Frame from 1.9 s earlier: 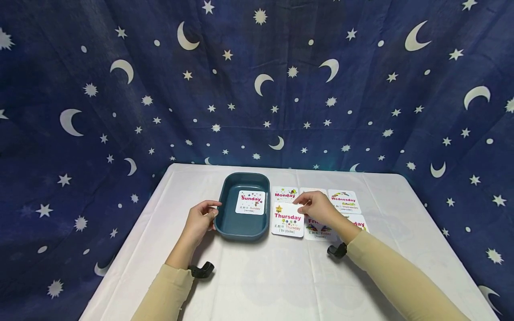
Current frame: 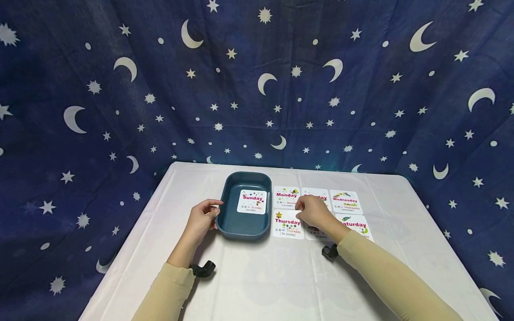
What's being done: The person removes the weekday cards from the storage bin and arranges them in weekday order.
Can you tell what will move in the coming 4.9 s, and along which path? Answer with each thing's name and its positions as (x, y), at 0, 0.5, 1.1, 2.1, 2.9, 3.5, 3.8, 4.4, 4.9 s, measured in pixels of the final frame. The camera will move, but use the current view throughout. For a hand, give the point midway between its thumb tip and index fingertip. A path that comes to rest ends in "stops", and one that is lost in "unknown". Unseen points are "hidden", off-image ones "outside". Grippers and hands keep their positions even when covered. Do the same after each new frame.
right hand: (299, 215) (299, 215) (293, 203) (266, 193) (246, 197) stops

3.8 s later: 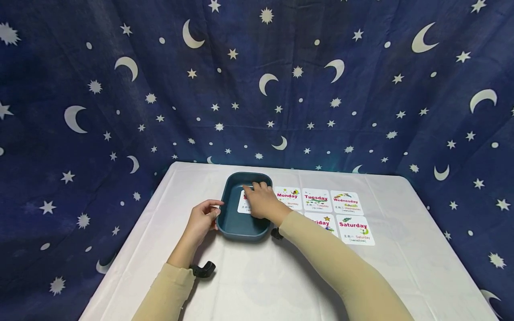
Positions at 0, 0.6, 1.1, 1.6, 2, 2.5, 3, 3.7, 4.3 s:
Sunday flashcard: (252, 202) (252, 202) (252, 202) (251, 200) (252, 200) (252, 197) (251, 192) (267, 193) (287, 217)
right hand: (248, 199) (249, 201) (248, 200) (248, 200) (246, 199) (254, 187) (258, 183) (278, 184) (298, 207)

